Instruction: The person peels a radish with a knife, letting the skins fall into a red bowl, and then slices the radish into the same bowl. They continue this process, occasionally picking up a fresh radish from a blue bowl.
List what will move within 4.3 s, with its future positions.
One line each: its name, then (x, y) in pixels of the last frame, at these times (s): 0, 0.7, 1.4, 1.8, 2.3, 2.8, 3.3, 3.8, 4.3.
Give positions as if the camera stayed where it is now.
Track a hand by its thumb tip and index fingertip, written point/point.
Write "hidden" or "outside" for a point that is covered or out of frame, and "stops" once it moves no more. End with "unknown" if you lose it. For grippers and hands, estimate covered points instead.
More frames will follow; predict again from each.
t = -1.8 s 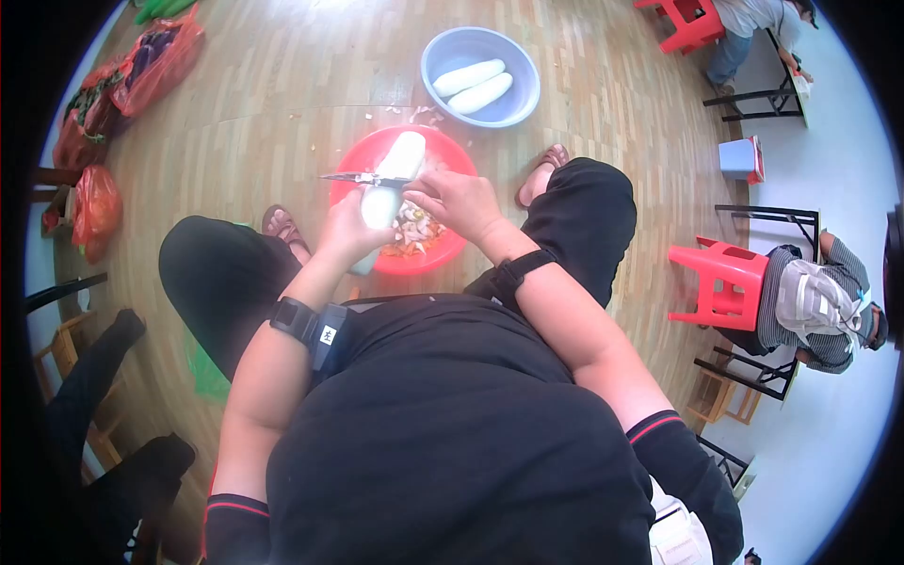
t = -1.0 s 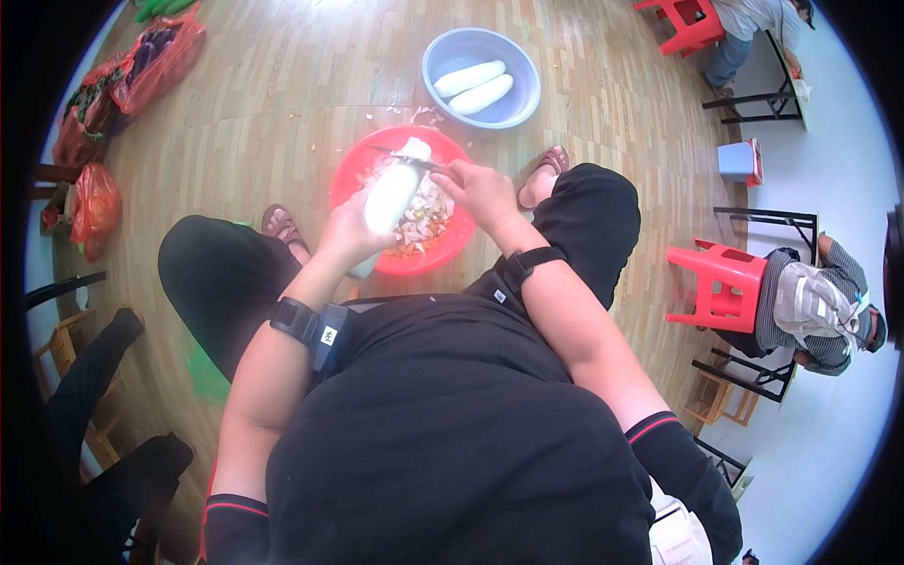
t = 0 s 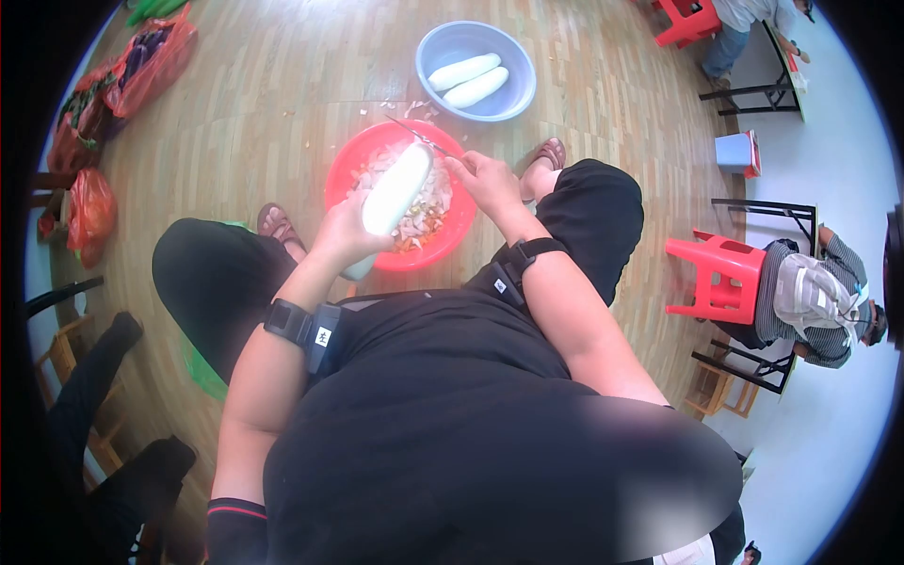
long white radish: (388, 202) (392, 201) (399, 202) (409, 193) (418, 197) (370, 192) (379, 198) stops
peeler knife with brown handle: (434, 147) (432, 143) (451, 144) (471, 136) (467, 118) (372, 180) (384, 178) (374, 189) (373, 195)
left hand: (388, 242)/(373, 197) (388, 240)/(374, 193) (391, 245)/(379, 192) (407, 238)/(395, 179) (424, 245)/(417, 194) (387, 214)/(383, 198) (391, 224)/(383, 204) stops
right hand: (449, 162)/(461, 166) (448, 162)/(457, 165) (457, 159)/(466, 168) (454, 150)/(448, 159) (445, 143)/(439, 149) (406, 199)/(397, 173) (416, 196)/(408, 175) (407, 207)/(398, 185) (406, 210)/(397, 189)

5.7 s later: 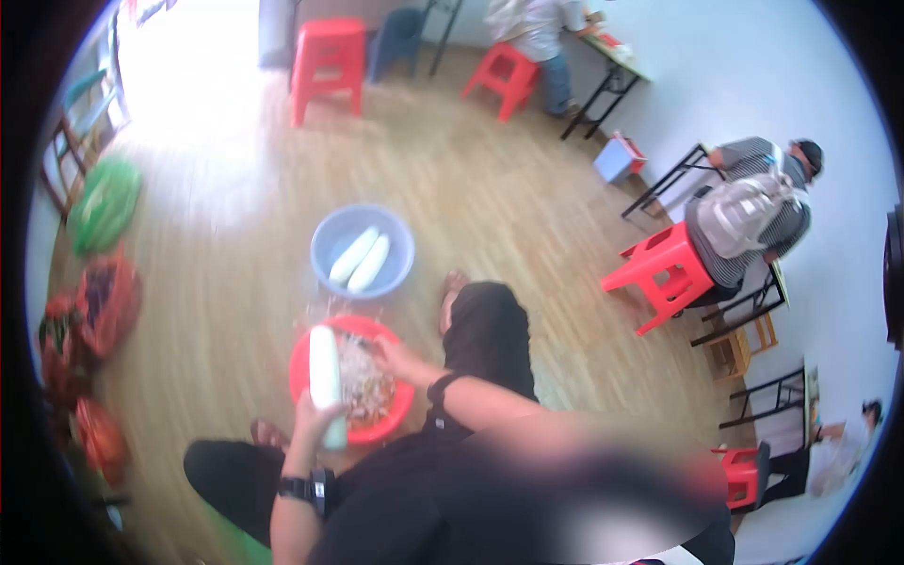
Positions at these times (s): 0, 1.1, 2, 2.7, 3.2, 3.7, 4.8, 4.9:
long white radish: (326, 383) (330, 392) (322, 388) (318, 390) (313, 388) (306, 393) (339, 386) (341, 387)
peeler knife with brown handle: (367, 343) (374, 340) (383, 334) (459, 244) (531, 180) (404, 314) (335, 389) (334, 388)
left hand: (347, 406)/(335, 393) (346, 415)/(322, 400) (344, 400)/(336, 373) (336, 399)/(335, 389) (334, 396)/(337, 389) (326, 393)/(321, 387) (364, 406)/(352, 390) (363, 406)/(352, 390)
right hand: (372, 357)/(374, 344) (394, 358)/(394, 340) (408, 357)/(408, 338) (465, 269)/(460, 250) (536, 197)/(532, 216) (414, 333)/(411, 327) (369, 394)/(353, 379) (369, 393)/(353, 379)

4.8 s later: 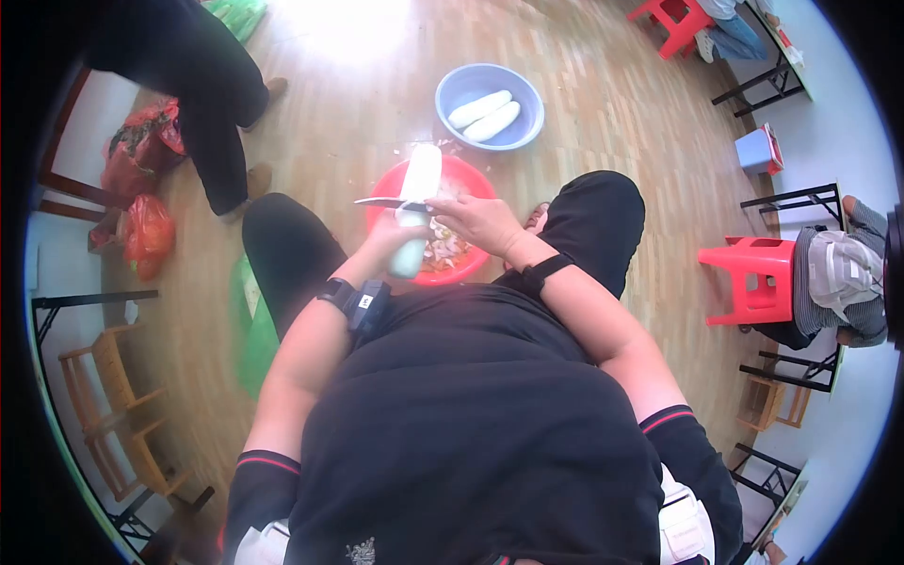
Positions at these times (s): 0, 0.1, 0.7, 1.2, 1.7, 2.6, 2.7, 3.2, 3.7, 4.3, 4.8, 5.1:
long white radish: (415, 206) (417, 208) (416, 212) (429, 213) (422, 213) (446, 194) (446, 199) (429, 203) (417, 202) stops
peeler knife with brown handle: (411, 206) (410, 205) (412, 212) (431, 191) (450, 162) (469, 122) (465, 128) (482, 155) (474, 170) (476, 163) (480, 162) (470, 150)
left hand: (432, 233)/(427, 216) (431, 234)/(426, 217) (430, 237)/(425, 219) (440, 243)/(431, 225) (436, 239)/(417, 220) (453, 223)/(444, 181) (455, 229)/(445, 191) (440, 231)/(436, 209) (430, 223)/(426, 215) (429, 228)/(426, 215) (432, 231)/(428, 215) (433, 221)/(427, 210)
right hand: (443, 223)/(433, 202) (443, 222)/(433, 204) (444, 223)/(435, 206) (456, 205)/(448, 187) (476, 177)/(473, 164) (463, 163)/(462, 169) (462, 167)/(458, 173) (471, 171)/(474, 165) (475, 205)/(475, 210) (475, 179)/(480, 168) (478, 183)/(489, 158) (475, 184)/(485, 155)

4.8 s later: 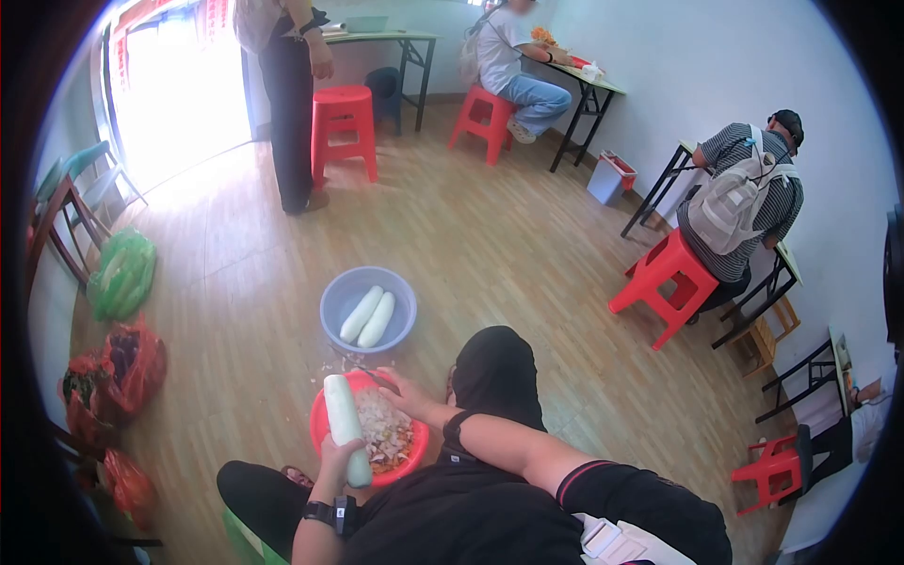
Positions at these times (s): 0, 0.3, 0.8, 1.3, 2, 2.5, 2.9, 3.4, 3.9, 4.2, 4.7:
peeler knife with brown handle: (373, 373) (360, 367) (359, 374) (355, 374) (348, 391) (340, 421) (341, 431) (341, 411) (348, 390) (348, 390) (343, 397)
right hand: (379, 391)/(379, 366) (378, 393)/(374, 366) (379, 394)/(375, 372) (379, 394)/(376, 377) (375, 404)/(366, 386) (367, 427)/(350, 415) (369, 432)/(352, 420) (369, 417)/(356, 404) (371, 402)/(362, 388) (373, 401)/(362, 386) (368, 406)/(357, 391)

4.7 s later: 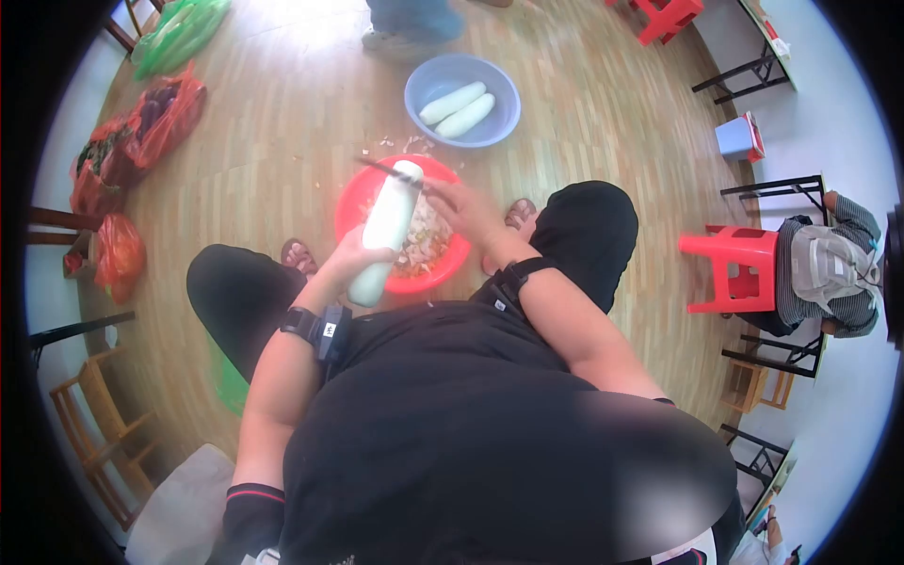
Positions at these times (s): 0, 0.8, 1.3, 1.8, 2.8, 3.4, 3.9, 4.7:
long white radish: (386, 230) (394, 231) (384, 215) (366, 196) (373, 223) stops
peeler knife with brown handle: (405, 178) (428, 160) (436, 172) (449, 160) (399, 178) (393, 193) (411, 177) (425, 181)
left hand: (395, 255)/(393, 233) (399, 263)/(398, 234) (400, 247)/(370, 209) (386, 221)/(367, 195) (381, 252)/(359, 228) (377, 252)/(358, 226) (376, 255)/(356, 227) (375, 263)/(359, 234)
right hand: (431, 201)/(426, 178) (446, 186)/(445, 165) (443, 194)/(451, 184) (447, 182)/(454, 182) (426, 201)/(420, 181) (419, 212)/(412, 191) (434, 198)/(431, 179) (439, 200)/(438, 184)

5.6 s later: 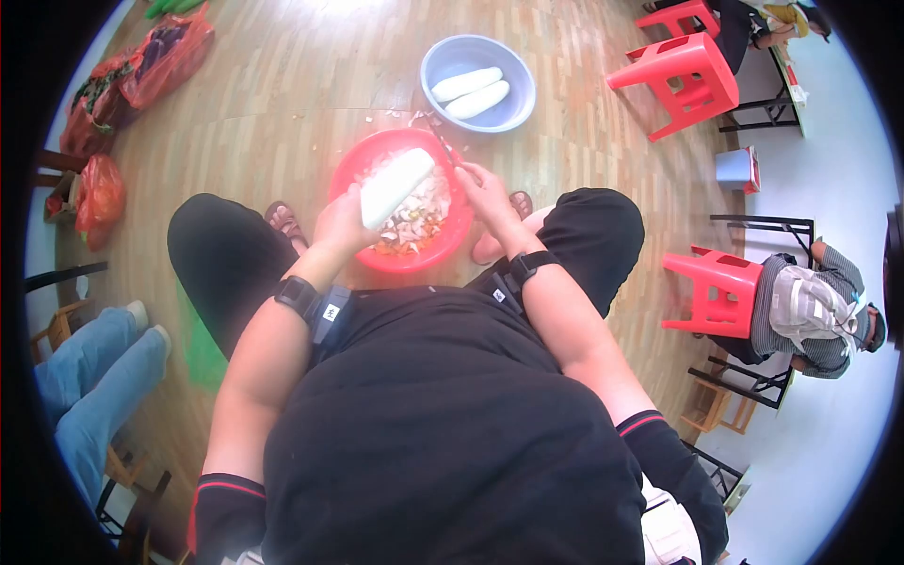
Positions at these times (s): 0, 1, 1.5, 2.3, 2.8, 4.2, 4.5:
long white radish: (380, 198) (419, 184) (383, 190) (387, 202) (393, 204) stops
peeler knife with brown handle: (448, 150) (460, 100) (406, 158) (405, 167) (432, 149) (422, 154) (456, 152)
left hand: (373, 234)/(360, 199) (430, 224)/(431, 189) (398, 218)/(388, 195) (394, 229)/(378, 191) (400, 235)/(391, 209) (399, 240)/(387, 201) (398, 239)/(385, 204)
right hand: (455, 171)/(459, 155) (460, 137)/(438, 143) (435, 190)/(428, 162) (427, 187)/(422, 167) (450, 173)/(450, 156) (441, 175)/(447, 147) (462, 164)/(476, 142)

